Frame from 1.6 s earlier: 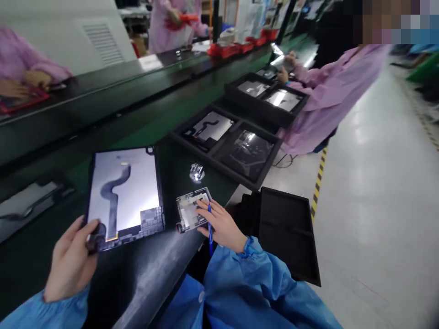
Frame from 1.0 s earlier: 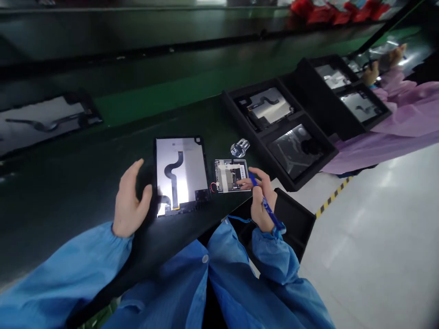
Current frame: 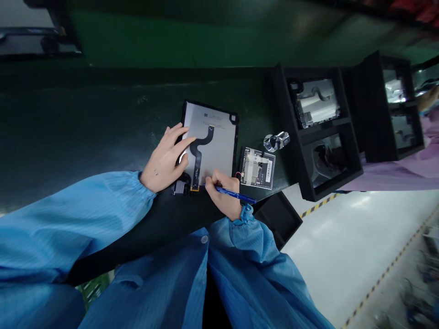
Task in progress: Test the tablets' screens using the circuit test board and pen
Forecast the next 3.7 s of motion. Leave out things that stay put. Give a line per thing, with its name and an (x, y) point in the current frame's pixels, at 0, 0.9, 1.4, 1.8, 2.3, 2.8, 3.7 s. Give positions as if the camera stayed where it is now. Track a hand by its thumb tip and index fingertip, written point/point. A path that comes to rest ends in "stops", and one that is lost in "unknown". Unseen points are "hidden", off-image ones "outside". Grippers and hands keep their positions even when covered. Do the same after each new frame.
tablet screen panel with flex cable: (208, 149) (208, 149) (207, 149) (207, 147) (208, 147) (209, 147) (221, 154)
blue pen: (235, 195) (267, 174) (261, 173) (255, 176) (254, 176) (255, 176) (270, 182)
circuit test board: (258, 169) (258, 169) (254, 169) (251, 174) (249, 175) stops
left hand: (186, 154)/(199, 140) (226, 157)/(230, 146) (240, 164)/(240, 159) (242, 166)/(239, 164) (240, 168)/(240, 166) (240, 169)/(238, 168) (244, 166)/(246, 144)
right hand: (207, 177)/(218, 190) (246, 148)/(247, 139) (257, 157)/(257, 143) (252, 163)/(250, 151) (253, 163)/(250, 153) (253, 163)/(249, 153) (259, 168)/(268, 150)

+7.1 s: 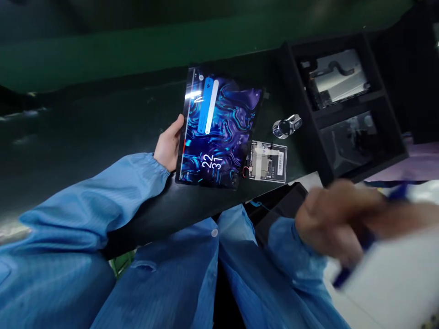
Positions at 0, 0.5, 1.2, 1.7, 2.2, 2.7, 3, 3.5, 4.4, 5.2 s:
tablet screen panel with flex cable: (218, 129) (219, 129) (218, 133) (217, 137) (223, 148) (226, 147) (226, 146) (224, 152) stops
blue pen: (370, 236) (292, 208) (237, 188) (250, 192) (290, 132) (297, 186) (319, 198) (317, 114) (281, 115) (294, 123)
clear protective film: hidden hidden hidden hidden (225, 146) (230, 136) (236, 155) (223, 150) (184, 107) (184, 117)
left hand: (183, 113)/(201, 116) (186, 113)/(204, 117) (185, 116)/(202, 118) (184, 121)/(199, 117) (190, 130)/(205, 134) (191, 132)/(206, 135) (193, 131)/(206, 136) (197, 134)/(213, 138) (195, 129)/(216, 133) (197, 127)/(213, 129)

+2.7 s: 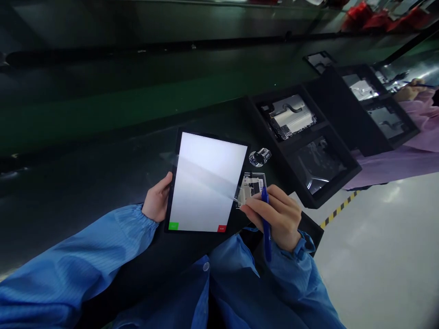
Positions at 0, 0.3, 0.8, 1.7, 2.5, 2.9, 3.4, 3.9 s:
blue pen: (265, 222) (285, 231) (268, 161) (248, 154) (259, 160) (260, 174) (232, 203) (240, 198)
clear protective film: (206, 181) (213, 196) (200, 195) (164, 156) (165, 164) (208, 184) hidden hidden
left hand: (173, 173)/(187, 173) (175, 172)/(187, 174) (179, 174)/(195, 173) (177, 171)/(196, 171) (178, 169)/(193, 167) stops
right hand: (238, 203)/(241, 206) (254, 204)/(259, 208) (236, 137)/(237, 141) (239, 138)/(229, 132) (247, 135)/(236, 136) (240, 157)/(243, 147) (220, 190)/(212, 189) (218, 206)/(220, 172)

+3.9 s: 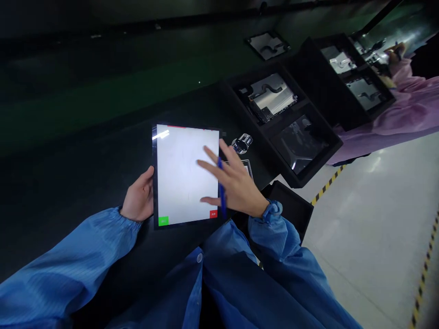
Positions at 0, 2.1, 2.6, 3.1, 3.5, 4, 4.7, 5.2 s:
tablet screen panel with flex cable: (188, 175) (173, 178) (117, 160) (25, 129) outside hidden hidden hidden
blue pen: (222, 186) (221, 179) (247, 162) (250, 160) (253, 163) (295, 198) (295, 194) (294, 195)
circuit test board: (246, 171) (234, 180) (238, 185) stops
left hand: (154, 171)/(171, 162) (137, 169)/(150, 163) unknown
right hand: (201, 197)/(197, 162) (217, 179)/(221, 173) (242, 156)/(240, 144) (242, 149)/(245, 133) (245, 154)/(247, 137) (303, 181)/(308, 169) (305, 185)/(324, 178) (306, 184)/(320, 176)

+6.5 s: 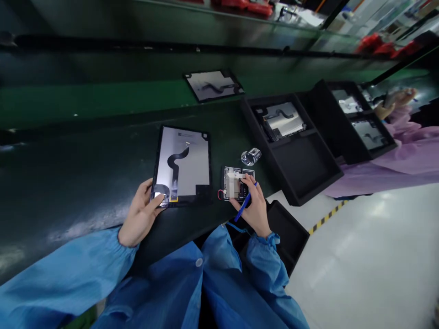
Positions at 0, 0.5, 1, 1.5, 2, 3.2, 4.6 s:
tablet screen panel with flex cable: (183, 166) (186, 169) (186, 169) (186, 169) (186, 169) (193, 171) (193, 170)
blue pen: (246, 202) (238, 206) (215, 200) (222, 197) (211, 161) (245, 186) (244, 187)
left hand: (165, 191)/(158, 177) (176, 179)/(179, 157) (176, 180)/(180, 156) (177, 180)/(180, 158) (181, 181)/(184, 162) (219, 184)/(221, 180) (220, 184)/(221, 184)
right hand: (232, 197)/(240, 180) (219, 185)/(218, 184) (188, 189)/(199, 200) (198, 180)/(207, 189) (199, 154)/(198, 151) (236, 171)/(237, 172) (235, 172)/(236, 173)

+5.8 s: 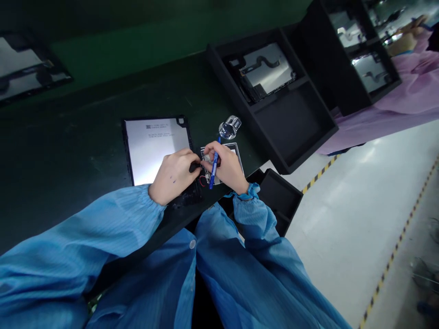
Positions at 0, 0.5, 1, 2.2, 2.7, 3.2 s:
tablet screen panel with flex cable: (160, 159) (161, 165) (164, 155) (149, 161) (150, 162) (152, 158)
blue pen: (215, 165) (209, 180) (222, 177) (237, 165) (235, 166) (206, 175)
left hand: (198, 165)/(200, 163) (131, 203)/(113, 173) (93, 128)/(138, 131) (114, 167)/(109, 153) (115, 161)/(112, 149) (109, 144)/(144, 151)
right hand: (203, 161)/(205, 156) (196, 206)/(191, 147) (204, 202)/(198, 135) (231, 150)/(229, 156) (228, 150)/(229, 159) (189, 161)/(201, 130)

